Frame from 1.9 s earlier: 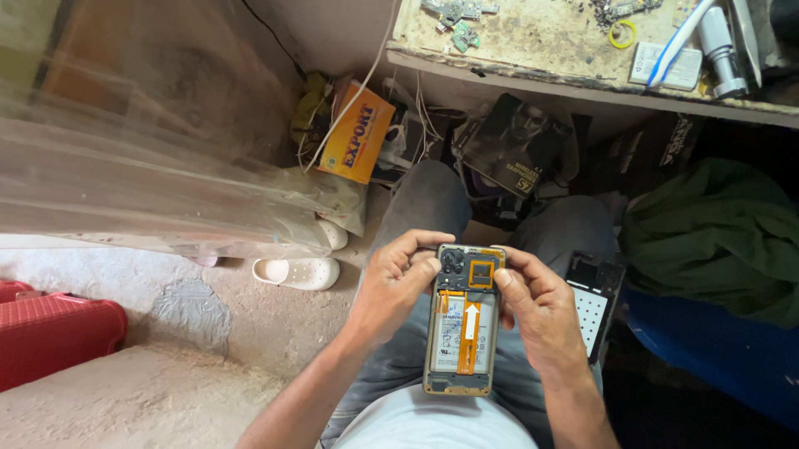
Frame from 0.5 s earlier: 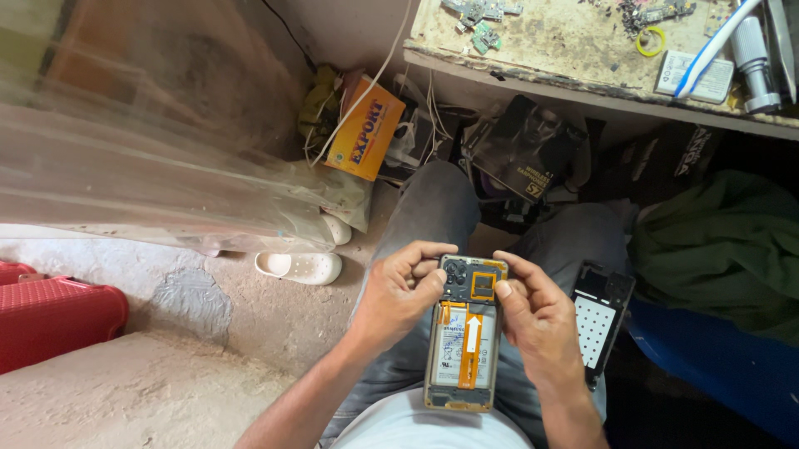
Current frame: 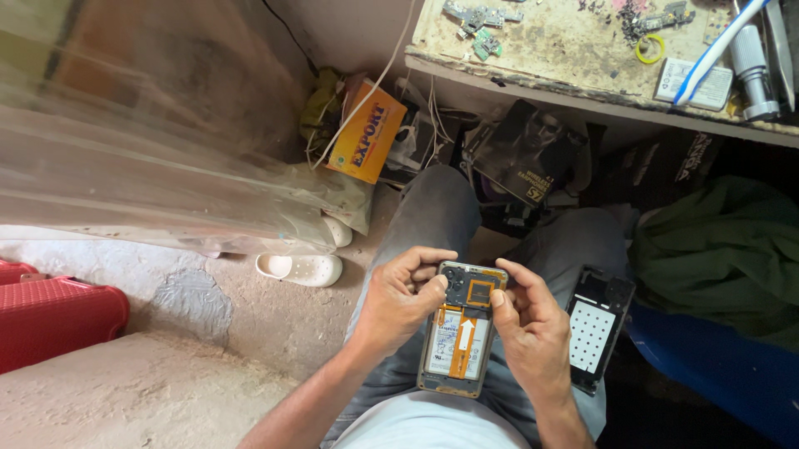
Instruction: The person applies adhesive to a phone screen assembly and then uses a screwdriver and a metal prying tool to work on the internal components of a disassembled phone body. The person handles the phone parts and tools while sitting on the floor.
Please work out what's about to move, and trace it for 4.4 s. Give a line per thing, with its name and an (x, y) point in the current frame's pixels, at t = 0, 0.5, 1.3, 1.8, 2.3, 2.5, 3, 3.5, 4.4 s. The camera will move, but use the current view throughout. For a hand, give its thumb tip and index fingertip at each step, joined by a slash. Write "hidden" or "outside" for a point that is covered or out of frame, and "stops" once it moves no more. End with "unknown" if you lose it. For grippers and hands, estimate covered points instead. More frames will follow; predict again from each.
opened phone body with exposed battery: (461, 329) (455, 331) (444, 328) (436, 342) (433, 341) (405, 346) (440, 356) (417, 335) (392, 348)
metal tweezers: (782, 52) (782, 52) (782, 52) (782, 52) (782, 52) (782, 52) outside (577, 279) (436, 399)
left hand: (444, 282)/(454, 259) (445, 284)/(453, 267) (431, 335)/(409, 312) (422, 350)/(406, 331) (416, 328)/(417, 294) (401, 319)/(414, 291) (459, 387)/(440, 303) (436, 367)/(413, 284) (400, 394)/(408, 289)
right hand: (495, 298)/(499, 266) (465, 302)/(478, 270) (448, 339)/(462, 313) (445, 349)/(459, 328) (445, 359)/(463, 323) (687, 229)/(709, 212) outside (642, 327)/(626, 316) (457, 408)/(457, 405)

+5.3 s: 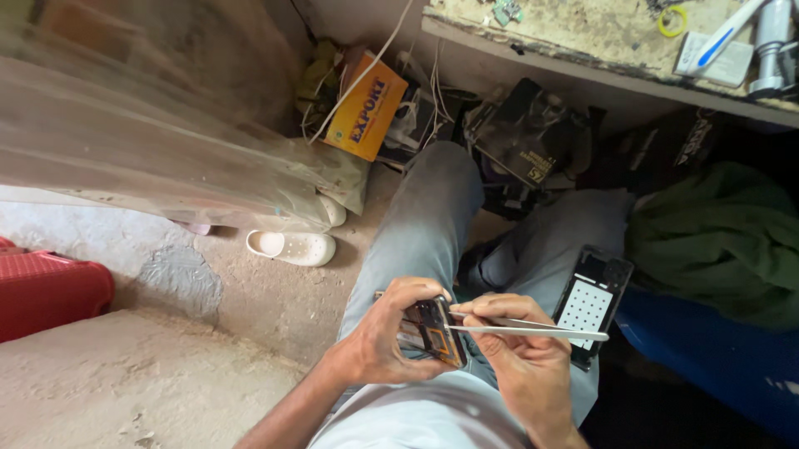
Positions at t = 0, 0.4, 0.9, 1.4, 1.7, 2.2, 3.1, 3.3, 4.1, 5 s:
opened phone body with exposed battery: (424, 331) (428, 334) (431, 337) (437, 337) (442, 338) (440, 337) (436, 349) (437, 350) (440, 350) (452, 351)
metal tweezers: (527, 331) (525, 345) (522, 347) (523, 368) (533, 354) (545, 353) (574, 415) (568, 424) (565, 372) (562, 335)
left hand: (446, 363)/(433, 287) (448, 366)/(431, 298) (451, 378)/(429, 305) (454, 371)/(440, 309) (457, 372)/(447, 310) (463, 383)/(450, 312) (458, 379)/(458, 359) (459, 378)/(458, 363) (469, 385)/(477, 367) (487, 389)/(498, 352)
right hand: (473, 326)/(478, 313) (469, 337)/(475, 321) (467, 339)/(472, 323) (469, 343)/(476, 329) (476, 336)/(480, 321) (487, 337)/(493, 323) (510, 400)/(515, 385) (507, 399)/(513, 388) (516, 388)/(515, 376) (534, 350)/(525, 345)

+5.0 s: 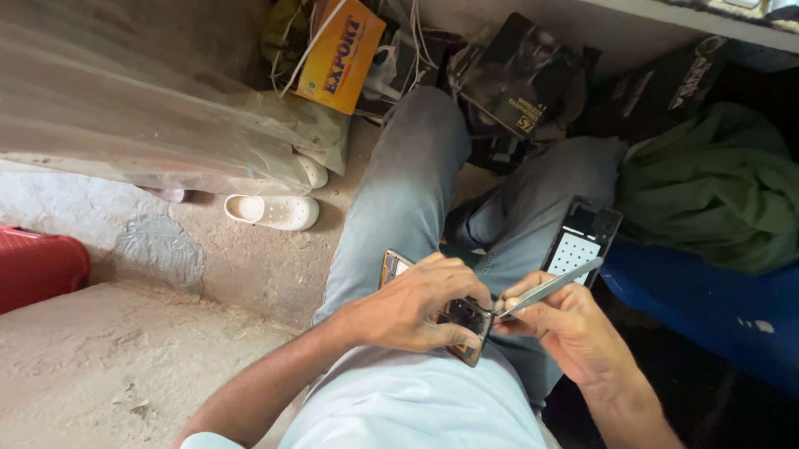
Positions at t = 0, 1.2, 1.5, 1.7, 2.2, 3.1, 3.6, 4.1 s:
opened phone body with exposed battery: (437, 308) (434, 313) (433, 317) (430, 317) (433, 320) stops
metal tweezers: (549, 288) (557, 322) (540, 315) (547, 329) (530, 317) (534, 323) stops
left hand: (473, 344)/(484, 307) (483, 340)/(475, 308) (474, 343)/(473, 308) (470, 347)/(468, 310) (471, 355)/(471, 320) (453, 335)/(472, 315) (457, 332)/(472, 313) (465, 332)/(477, 317)
right hand: (521, 304)/(512, 299) (511, 326)/(506, 319) (508, 322)/(503, 315) (501, 330)/(497, 321) (501, 325)/(496, 325) (507, 333)/(501, 329) stops

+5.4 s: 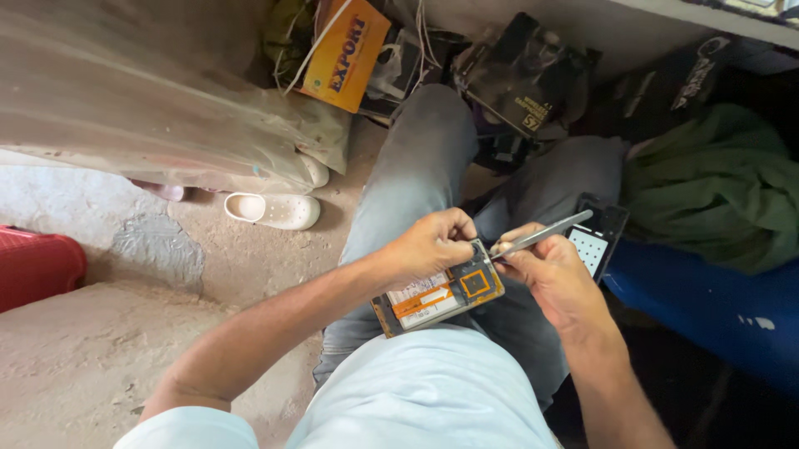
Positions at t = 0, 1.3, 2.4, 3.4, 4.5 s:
opened phone body with exposed battery: (437, 291) (436, 280) (411, 282) (416, 299) (399, 278)
metal tweezers: (542, 234) (514, 208) (458, 190) (482, 257) (451, 254)
left hand: (473, 253)/(475, 244) (444, 258)/(454, 229) (413, 262)/(409, 225) (395, 301)/(395, 274) (397, 252)/(382, 227)
right hand: (509, 250)/(507, 242) (480, 229)/(478, 217) (434, 216)/(431, 212) (440, 282)/(433, 273) (414, 248)/(420, 237)

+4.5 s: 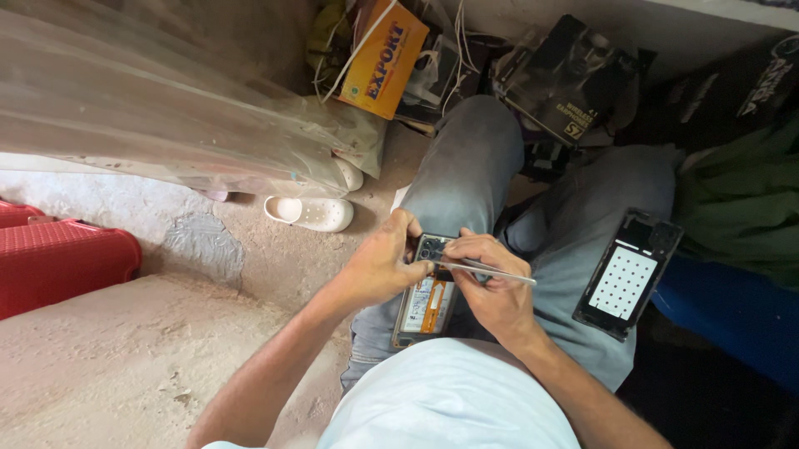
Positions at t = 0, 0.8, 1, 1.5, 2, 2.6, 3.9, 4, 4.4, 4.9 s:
left hand: (427, 265)/(413, 239) (420, 266)/(418, 230) (411, 253)/(418, 228) (419, 268)/(415, 231) (424, 262)/(412, 234) (422, 268)/(410, 240) stops

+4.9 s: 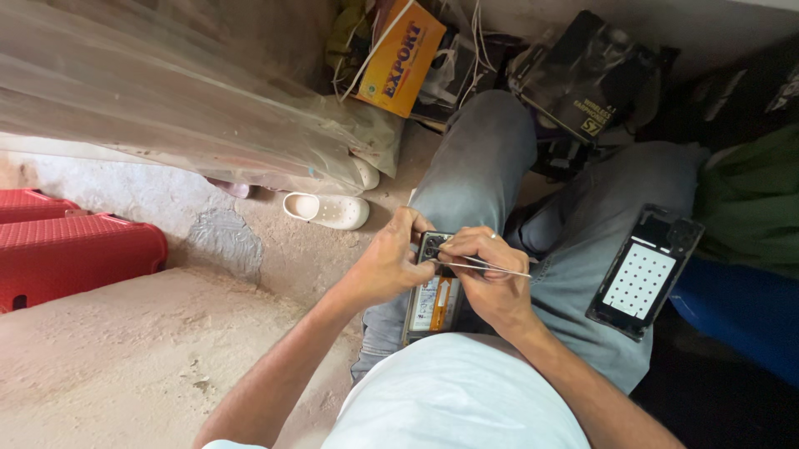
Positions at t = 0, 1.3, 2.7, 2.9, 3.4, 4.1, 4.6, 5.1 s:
metal tweezers: (482, 266) (476, 267) (495, 256) (502, 265) (477, 282) (495, 266) (495, 265) (486, 263)
left hand: (430, 262)/(423, 231) (430, 261)/(423, 231) (419, 259)/(421, 231) (422, 259)/(422, 232) (419, 260)/(420, 232) (411, 252)/(419, 227) stops

